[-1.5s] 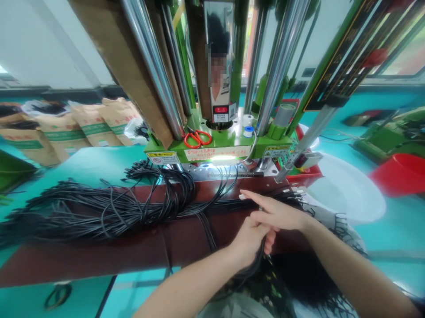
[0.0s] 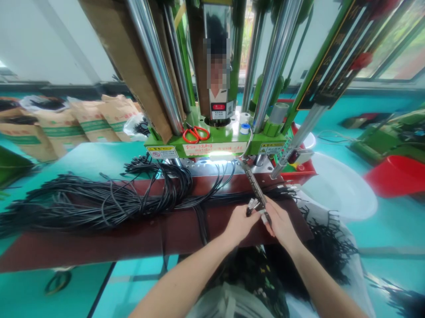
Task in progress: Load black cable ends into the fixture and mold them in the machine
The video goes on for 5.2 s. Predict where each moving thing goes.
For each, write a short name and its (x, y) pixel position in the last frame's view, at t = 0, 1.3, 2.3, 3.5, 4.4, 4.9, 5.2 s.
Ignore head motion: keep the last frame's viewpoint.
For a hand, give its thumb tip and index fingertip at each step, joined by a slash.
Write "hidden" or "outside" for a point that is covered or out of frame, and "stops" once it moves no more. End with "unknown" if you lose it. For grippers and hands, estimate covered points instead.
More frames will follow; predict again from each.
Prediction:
slotted metal fixture bar: (257, 192) (256, 191) (253, 196) (247, 201) (246, 202) (245, 204) (244, 206)
left hand: (260, 213)/(255, 219) (242, 194)/(243, 201) (238, 193)/(238, 201) (239, 195)/(235, 209) (230, 191)/(226, 208) (231, 195)/(224, 212) (232, 195)/(224, 212)
right hand: (267, 202)/(259, 195) (265, 204)/(261, 197) (262, 206)/(257, 198) (259, 209)/(254, 202) (258, 209)/(252, 201) (259, 211)/(250, 204) (258, 216)/(249, 205)

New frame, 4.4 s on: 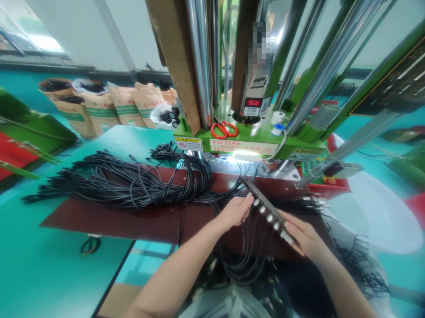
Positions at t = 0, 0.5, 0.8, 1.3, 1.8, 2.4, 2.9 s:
slotted metal fixture bar: (270, 210) (269, 213) (267, 214) (284, 204) (249, 185) (253, 184) (253, 184)
bunch of black cables: (249, 252) (250, 250) (248, 248) (263, 237) (249, 218) (250, 212) (250, 212)
bunch of black cables: (239, 181) (239, 181) (239, 181) (239, 181) (239, 181) (247, 174) (246, 175)
left hand: (253, 195)/(245, 212) (254, 200)/(243, 216) (255, 200)/(244, 216) (254, 207)/(248, 212) (227, 191)/(222, 198) (247, 159)/(251, 160) (248, 157)/(254, 158)
right hand: (282, 221)/(274, 210) (283, 223)/(272, 212) (282, 228)/(271, 213) (305, 220)/(297, 213) (268, 188)/(261, 188) (270, 180)/(264, 179) (271, 179)/(264, 179)

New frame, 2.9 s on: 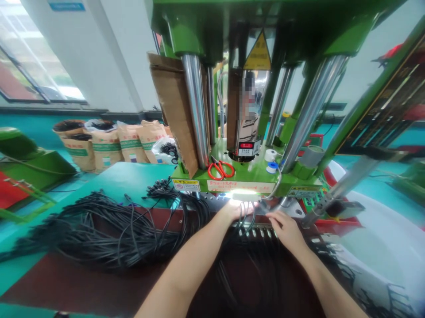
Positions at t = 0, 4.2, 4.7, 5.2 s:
slotted metal fixture bar: hidden (248, 184) (255, 203) (251, 205)
bunch of black cables: (246, 215) (240, 222) (130, 200) (168, 198)
left hand: (247, 192)/(253, 193) (252, 221)/(253, 230) (127, 182)/(130, 187) (164, 178)/(159, 187)
right hand: (272, 217)/(266, 217) (265, 170)/(262, 175) (277, 199)/(277, 201) (280, 213)/(276, 208)

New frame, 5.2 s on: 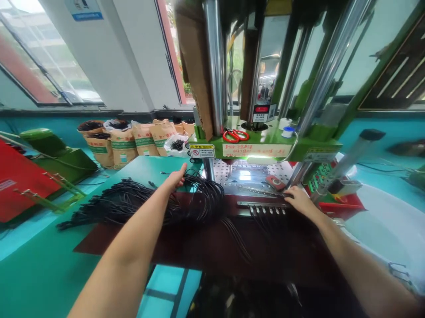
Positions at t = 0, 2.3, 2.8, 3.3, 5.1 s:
slotted metal fixture bar: (263, 205) (256, 171) (255, 174) (254, 172) hidden
bunch of black cables: (267, 231) (254, 193) (256, 195) (255, 195) (258, 192)
left hand: (185, 166)/(183, 173) (246, 169)/(247, 171) (240, 174)/(241, 170) (244, 170)/(243, 169) (253, 171)/(253, 166)

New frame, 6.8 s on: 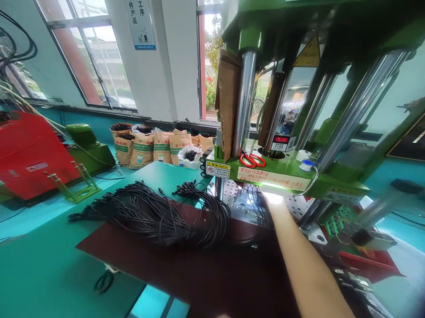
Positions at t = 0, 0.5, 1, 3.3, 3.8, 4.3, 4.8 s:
bunch of black cables: hidden hidden hidden (306, 274) (318, 272) (315, 260) (314, 267)
left hand: outside (178, 305)/(167, 286) (187, 293)/(181, 277) outside (312, 283)/(306, 266) (313, 262)/(305, 271) (316, 265)/(308, 274)

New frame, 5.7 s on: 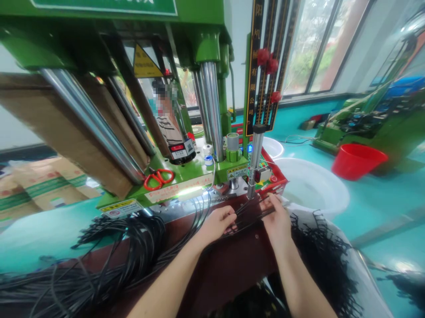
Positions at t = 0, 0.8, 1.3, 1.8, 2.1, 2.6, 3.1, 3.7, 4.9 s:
slotted metal fixture bar: hidden hidden hidden hidden (217, 198) (229, 213) (242, 217) (245, 215) (240, 219)
bunch of black cables: (247, 215) (240, 278) (252, 253) (240, 231) (232, 245) (230, 257) (239, 268) (237, 273) (236, 275)
left hand: (237, 215)/(233, 221) (246, 306)/(250, 279) (252, 257)/(253, 258) (233, 222)/(235, 229) (222, 219)/(224, 225) (228, 231)/(228, 237) (250, 243)/(249, 248) (241, 233)/(238, 238) (238, 227)/(232, 236)
right hand: (270, 194)/(274, 196) (227, 260)/(220, 265) (227, 231)/(216, 228) (227, 205)/(222, 202) (231, 195)/(227, 192) (242, 223)/(240, 225) (253, 229)/(246, 223) (254, 231)/(250, 221) (250, 233)/(247, 224)

